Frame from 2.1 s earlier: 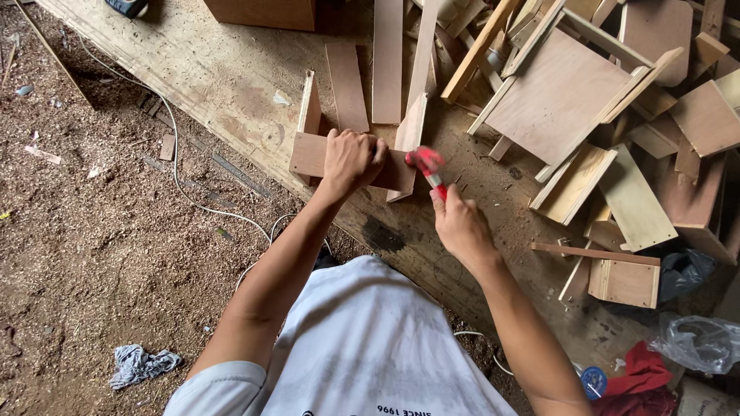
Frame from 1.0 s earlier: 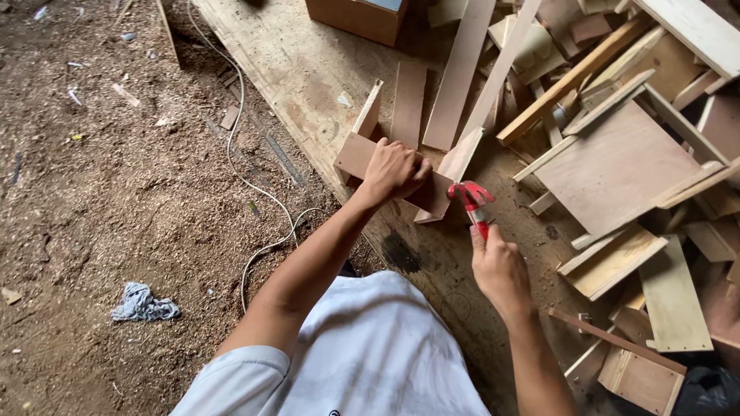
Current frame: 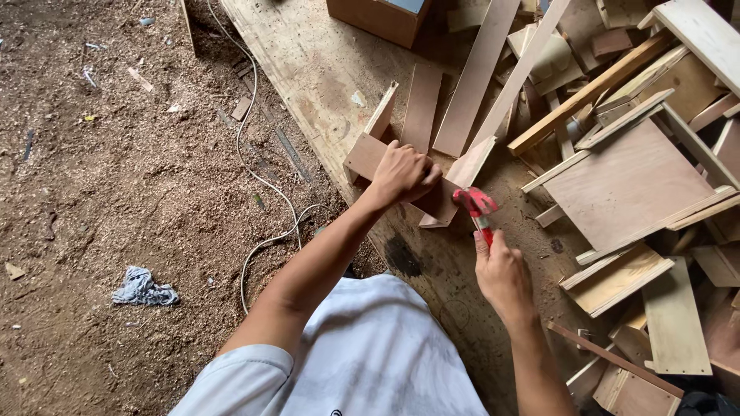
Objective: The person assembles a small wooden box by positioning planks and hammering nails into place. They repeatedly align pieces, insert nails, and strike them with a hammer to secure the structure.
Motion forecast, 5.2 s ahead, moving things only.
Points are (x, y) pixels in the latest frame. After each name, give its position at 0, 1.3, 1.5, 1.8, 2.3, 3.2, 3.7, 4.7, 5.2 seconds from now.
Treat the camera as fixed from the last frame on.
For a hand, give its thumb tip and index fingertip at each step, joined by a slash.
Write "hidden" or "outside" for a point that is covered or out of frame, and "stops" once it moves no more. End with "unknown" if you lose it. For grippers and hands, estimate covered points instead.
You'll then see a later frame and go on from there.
red claw hammer: (481, 221) (486, 245) (478, 267) (464, 295) (465, 282) (464, 296) stops
left hand: (439, 164)/(414, 177) (434, 162)/(421, 163) (440, 168)/(435, 147) (484, 258)/(499, 240) (471, 275)/(479, 269) (465, 271)/(466, 269) (467, 274)/(466, 272) (510, 279)/(510, 280) (469, 250)/(468, 251)
right hand: (478, 230)/(488, 247) (476, 249)/(477, 267) (472, 272)/(469, 284) (455, 287)/(454, 293) (467, 278)/(475, 273) (509, 283)/(513, 284) (510, 277)/(508, 278) (511, 289)/(526, 289) (485, 282)/(492, 280)

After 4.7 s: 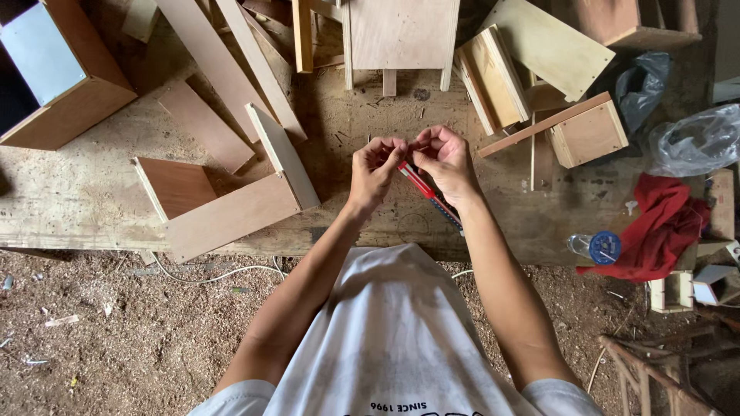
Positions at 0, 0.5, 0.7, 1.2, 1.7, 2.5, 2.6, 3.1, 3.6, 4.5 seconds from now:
partly built plywood box: (227, 199) (227, 199) (227, 199) (227, 199) (227, 199) (227, 199) (227, 199) (256, 186) (267, 176) (254, 173)
short plywood plank: (206, 127) (206, 127) (206, 127) (206, 127) (206, 127) (206, 127) (206, 127) (206, 127) (206, 127) (263, 80)
left hand: (402, 147)/(405, 145) (373, 148)/(374, 148) (369, 152)/(371, 152) (364, 158)/(367, 157) (399, 158)/(398, 157) (171, 151)/(121, 149) (177, 161)/(153, 164) (188, 143)/(192, 158) (244, 115)/(242, 112) (219, 117)/(231, 133)
right hand: (411, 152)/(419, 139) (412, 152)/(413, 146) (389, 135)/(387, 131) (367, 120)/(370, 125) (380, 119)/(376, 118) (333, 127)/(339, 129) (317, 127)/(321, 113) (304, 181)/(321, 186) (344, 170)/(344, 177) (310, 130)/(314, 113)

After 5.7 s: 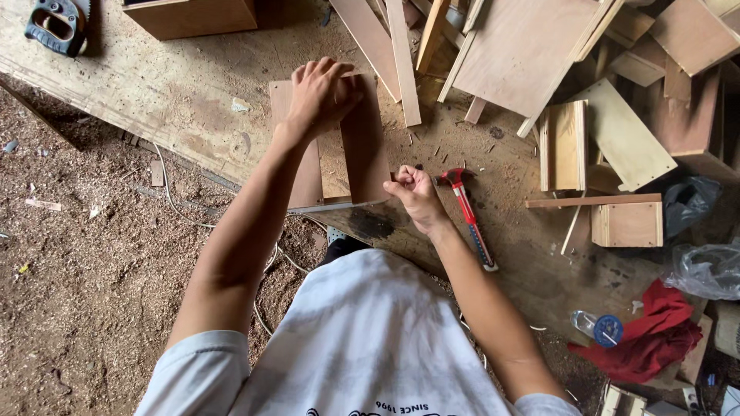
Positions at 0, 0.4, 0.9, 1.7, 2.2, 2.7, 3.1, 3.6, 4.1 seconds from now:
partly built plywood box: (324, 148) (326, 146) (330, 135) (331, 135) (332, 136) (344, 133) (341, 134) (335, 139) (329, 143)
left hand: (358, 96)/(349, 65) (355, 92)/(349, 75) (358, 86)/(354, 72) (360, 86)/(356, 71) (362, 92)/(356, 74) (367, 93)/(363, 77) (366, 94)/(360, 76) (362, 92)/(362, 72) (363, 95)/(358, 69)

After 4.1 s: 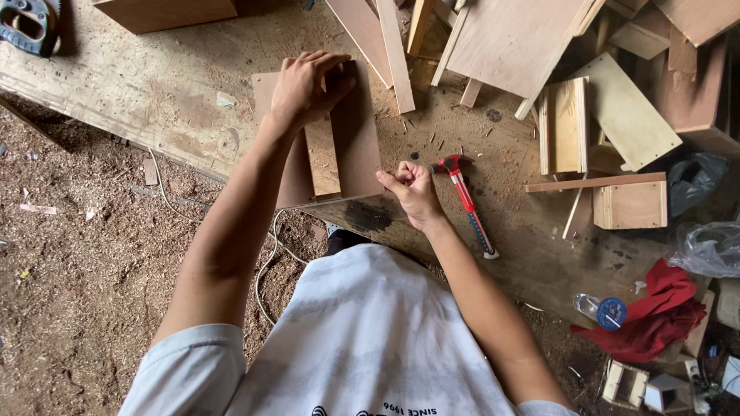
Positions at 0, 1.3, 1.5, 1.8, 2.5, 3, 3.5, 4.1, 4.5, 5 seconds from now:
red claw hammer: (466, 198) (466, 198) (466, 198) (466, 198) (466, 198) (466, 198) (460, 182) (463, 186) (458, 165) (448, 158)
partly built plywood box: (316, 139) (322, 116) stops
short plywood plank: (355, 131) (352, 130) (350, 129) (350, 131) (355, 103) stops
small metal nail: hidden hidden hidden hidden (417, 107) (408, 114) (373, 145) (370, 149) (374, 150) (357, 143)
left hand: (352, 83)/(345, 55) (373, 130)/(353, 73) (374, 128)/(353, 69) (370, 123)/(348, 62) (418, 116)/(421, 109) (407, 122)/(411, 120) (369, 146)/(372, 143) (366, 151)/(369, 147) (375, 155)/(373, 149) (355, 147)/(356, 140)
right hand: (381, 174)/(410, 183) (378, 174)/(405, 178) (375, 173)/(404, 174) (387, 160)/(401, 170) (432, 112)/(417, 109) (414, 124)/(403, 109) (433, 186)/(448, 168) (455, 183)/(463, 179) (442, 160)/(451, 150) (429, 151)/(431, 156)

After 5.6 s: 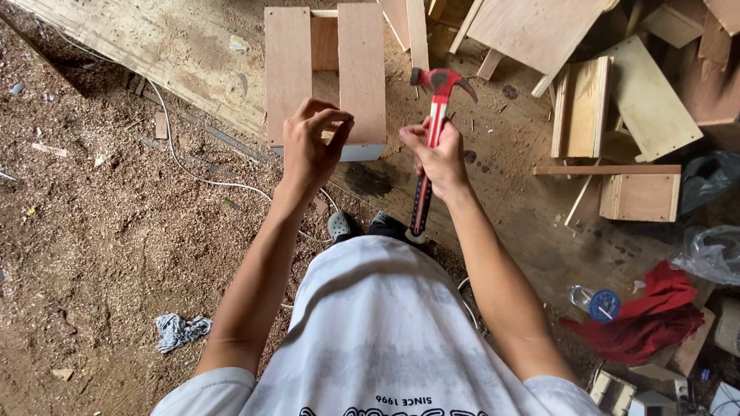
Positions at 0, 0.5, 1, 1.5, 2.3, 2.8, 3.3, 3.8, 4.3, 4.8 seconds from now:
red claw hammer: (431, 140) (406, 142) (404, 142) (402, 140) (410, 142) (433, 142) (464, 131) (477, 106) (475, 93) (479, 107)
small metal nail: (351, 119) (350, 124) (349, 123) (348, 123) (381, 136) (381, 136) (383, 131) (388, 134) stops
left hand: (349, 123)/(350, 121) (347, 124)/(349, 121) (349, 125)/(350, 120) (348, 124)/(349, 121) (378, 137)/(378, 134) (378, 136)/(379, 131) (378, 131)/(380, 124) (383, 132)/(386, 128) stops
right hand: (406, 133)/(421, 130) (384, 134)/(399, 125) (382, 134)/(398, 125) (381, 135)/(395, 126) (395, 120)/(404, 135) (422, 122)/(421, 131) (429, 134)/(427, 133) (433, 129)/(430, 128) (434, 122)/(428, 127) (433, 129)/(437, 142)

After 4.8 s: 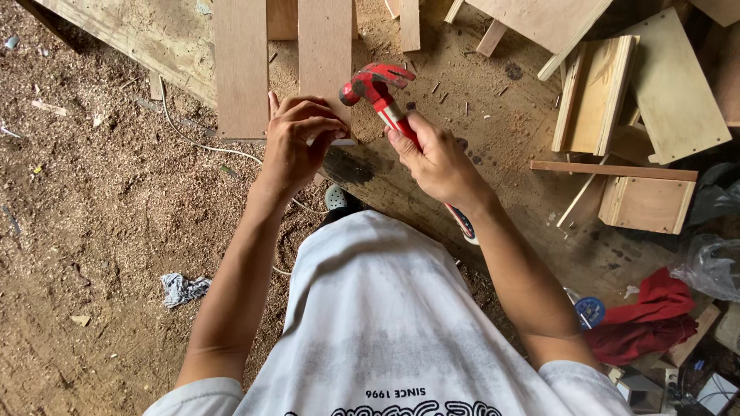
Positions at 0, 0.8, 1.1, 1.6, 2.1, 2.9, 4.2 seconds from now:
red claw hammer: (407, 136) (389, 169) (383, 172) (378, 176) (378, 176) (386, 167) (380, 172)
right hand: (390, 131)/(397, 144) (374, 168)/(390, 177) (369, 172)/(384, 177) (365, 174)/(381, 182) (365, 177)/(384, 185) (375, 169)/(380, 172) (368, 172)/(380, 176)

